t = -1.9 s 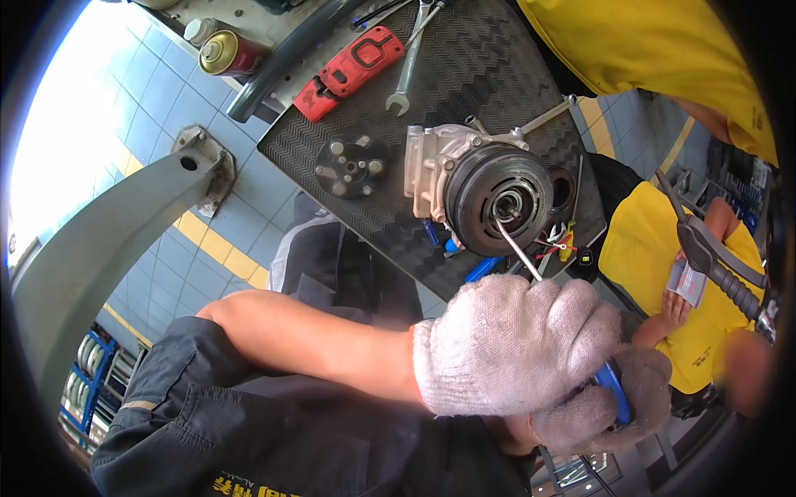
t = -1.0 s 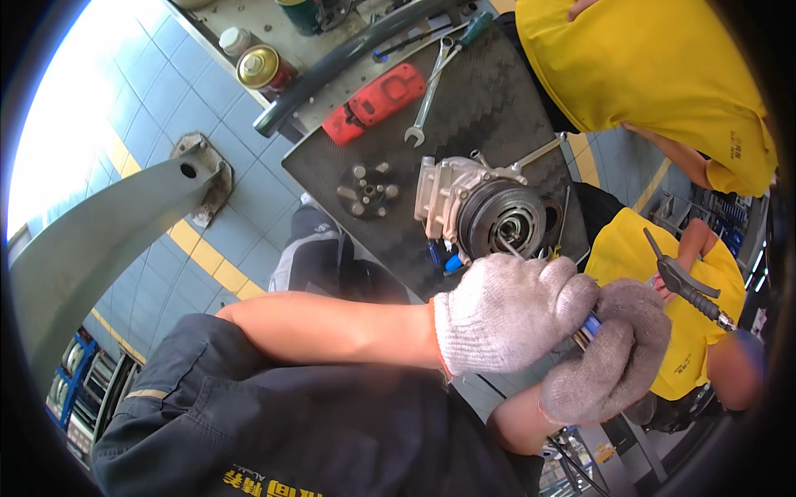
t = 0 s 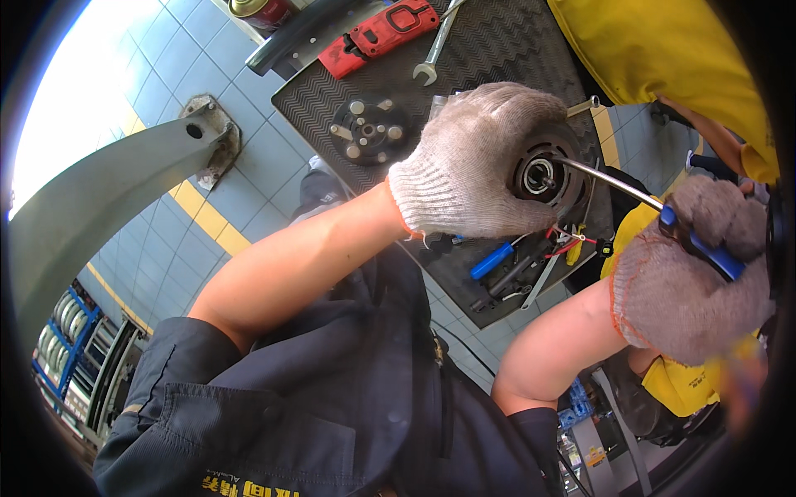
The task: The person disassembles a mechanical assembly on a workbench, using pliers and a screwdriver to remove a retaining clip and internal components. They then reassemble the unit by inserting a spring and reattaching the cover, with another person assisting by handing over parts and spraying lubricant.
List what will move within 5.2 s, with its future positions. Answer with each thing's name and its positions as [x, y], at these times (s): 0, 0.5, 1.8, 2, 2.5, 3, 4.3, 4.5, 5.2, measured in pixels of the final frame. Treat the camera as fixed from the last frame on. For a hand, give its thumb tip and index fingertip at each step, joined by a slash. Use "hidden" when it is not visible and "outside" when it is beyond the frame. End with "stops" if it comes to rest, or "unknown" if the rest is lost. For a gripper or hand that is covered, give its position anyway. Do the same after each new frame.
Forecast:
blue-handled long screwdriver: [665, 214] [646, 212] [658, 245] [657, 283] [531, 232] [515, 203] hidden hidden hidden
red-handled snap ring pliers: hidden hidden hidden hidden hidden [549, 225] [603, 290] [584, 275] [580, 271]
metal compressor with black pulley: [522, 168] [521, 168] [512, 152] [517, 154] [511, 142] [522, 149] [529, 178] [524, 181] [522, 183]
left hand: [550, 199]/[555, 117] [546, 197]/[552, 111] [490, 208]/[545, 108] [499, 206]/[555, 105] [504, 199]/[531, 91] [515, 193]/[554, 88] [497, 224]/[582, 124] [496, 223]/[575, 125] [490, 235]/[573, 126]
right hand: [755, 310]/[735, 254] [762, 210]/[759, 218] [716, 311]/[696, 295] [715, 332]/[719, 320] [586, 237]/[571, 232] [531, 247]/[548, 243] [629, 411]/[701, 335] [615, 269]/[663, 259] [640, 244]/[656, 236]

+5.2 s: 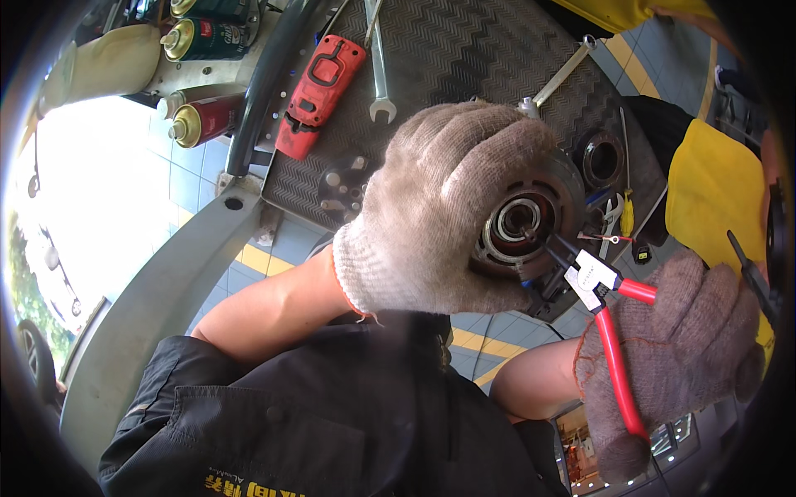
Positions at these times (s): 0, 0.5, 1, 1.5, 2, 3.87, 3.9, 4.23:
left hand: [496, 277]/[549, 128] [500, 272]/[543, 130] [511, 262]/[544, 137] [510, 273]/[546, 127] [508, 273]/[545, 127] [512, 266]/[548, 144] [512, 267]/[547, 143] [517, 271]/[551, 135]
right hand: [676, 252]/[698, 234] [656, 279]/[681, 271] [651, 297]/[704, 262] [652, 287]/[695, 267] [656, 285]/[690, 273] [624, 290]/[648, 301] stops

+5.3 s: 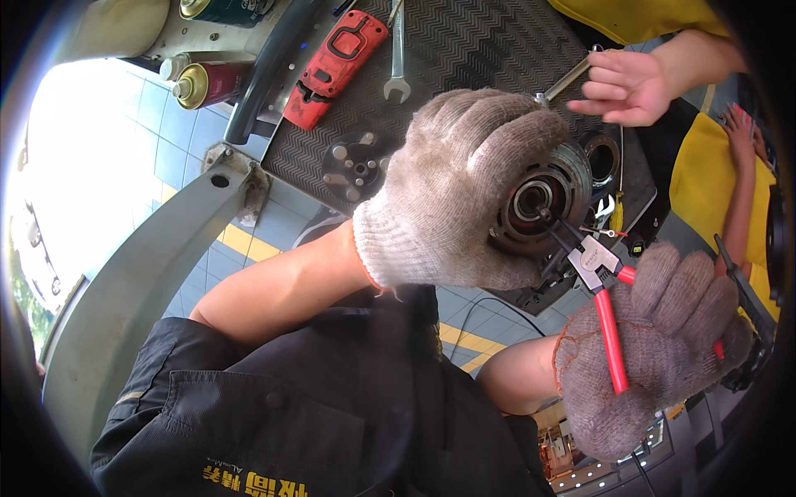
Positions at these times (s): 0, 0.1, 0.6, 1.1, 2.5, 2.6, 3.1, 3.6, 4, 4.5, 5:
red-handled snap ring pliers: [603, 283] [600, 283] [596, 285] [603, 290] [582, 294] [587, 291] [589, 284] [587, 284] [598, 274] [586, 284] [586, 285]
left hand: [525, 245]/[561, 128] [527, 246]/[561, 130] [517, 249]/[560, 120] [522, 251]/[564, 120] [525, 260]/[564, 119] [526, 262]/[562, 122] [522, 257]/[561, 119] [518, 260]/[560, 119] [516, 253]/[563, 120] [525, 261]/[565, 124] [523, 246]/[563, 130]
right hand: [637, 281]/[659, 300] [636, 280]/[658, 298] [637, 284]/[658, 297] [643, 283]/[663, 295] [632, 289]/[652, 287] [636, 286]/[655, 285] [639, 282]/[659, 276] [633, 283]/[653, 273] [677, 258]/[706, 260] [611, 289]/[638, 263] [628, 285]/[634, 316]

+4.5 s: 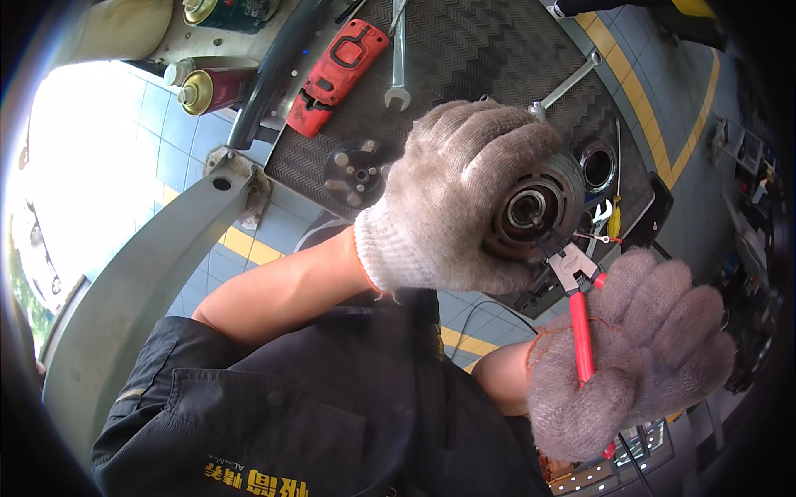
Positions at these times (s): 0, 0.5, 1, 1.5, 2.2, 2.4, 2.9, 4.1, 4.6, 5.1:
red-handled snap ring pliers: [578, 288] [580, 289] [599, 271] [596, 278] [601, 278] [605, 281] [601, 277] [599, 272] [588, 282] [595, 274]
left hand: [521, 266]/[559, 134] [519, 251]/[558, 140] [527, 244]/[556, 143] [525, 246]/[553, 139] [514, 254]/[551, 131] [524, 246]/[553, 137] stops
right hand: [602, 293]/[630, 268] [621, 290]/[627, 319] [662, 270]/[683, 262] [650, 353]/[693, 280] [674, 326]/[708, 270] [681, 337]/[712, 280] [683, 342]/[707, 291] [682, 349]/[691, 314] [659, 359]/[676, 330] [690, 342]/[691, 307]

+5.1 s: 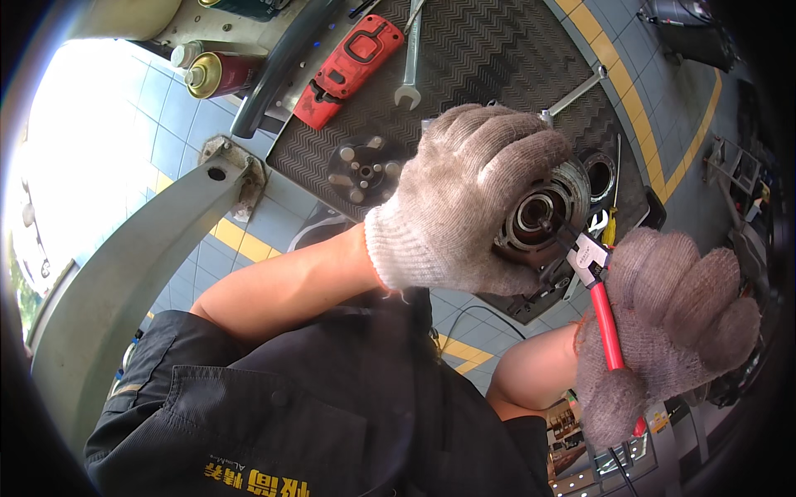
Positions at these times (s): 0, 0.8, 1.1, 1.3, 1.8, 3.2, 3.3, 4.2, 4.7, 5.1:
red-handled snap ring pliers: [596, 280] [582, 296] [587, 292] [596, 285] [604, 287] [589, 293] stops
left hand: [525, 251]/[566, 146] [520, 257]/[563, 146] [517, 261]/[564, 147] [518, 260]/[562, 145] [522, 255]/[562, 145] [523, 270]/[563, 135] [521, 268]/[563, 138] [517, 269]/[563, 137] [525, 254]/[560, 147] [524, 253]/[559, 146]
right hand: [686, 347]/[686, 314] [659, 356]/[642, 350] [649, 304]/[637, 317] [678, 271]/[686, 270] [685, 335]/[674, 325] [677, 350]/[662, 343] [678, 351]/[662, 341] [685, 358]/[667, 347] [687, 359]/[667, 348] [681, 365]/[661, 354]

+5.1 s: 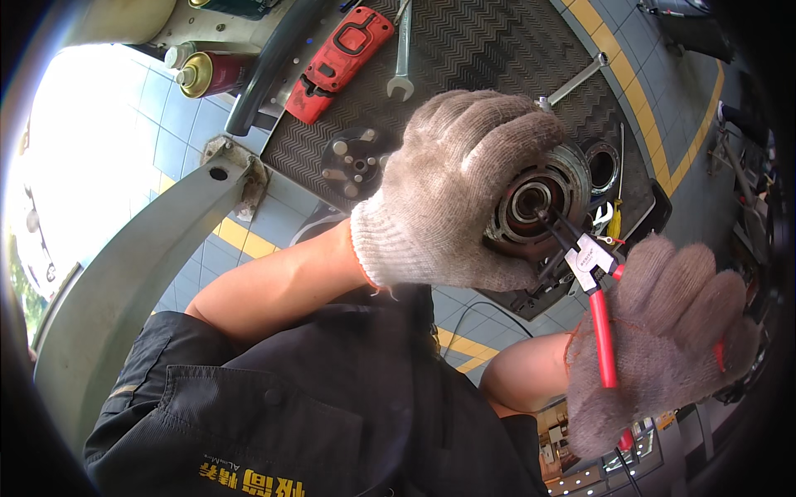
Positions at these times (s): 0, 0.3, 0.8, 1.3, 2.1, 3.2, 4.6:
left hand: [524, 246]/[556, 130] [523, 251]/[559, 129] [521, 257]/[561, 122] [522, 248]/[559, 130] [519, 263]/[561, 125] [517, 251]/[560, 131] [519, 252]/[558, 132]
right hand: [691, 365]/[669, 353] [681, 376]/[658, 361] [691, 369]/[665, 357] [712, 356]/[677, 365] [678, 355]/[665, 331] [650, 297]/[662, 297] [648, 263]/[650, 263]

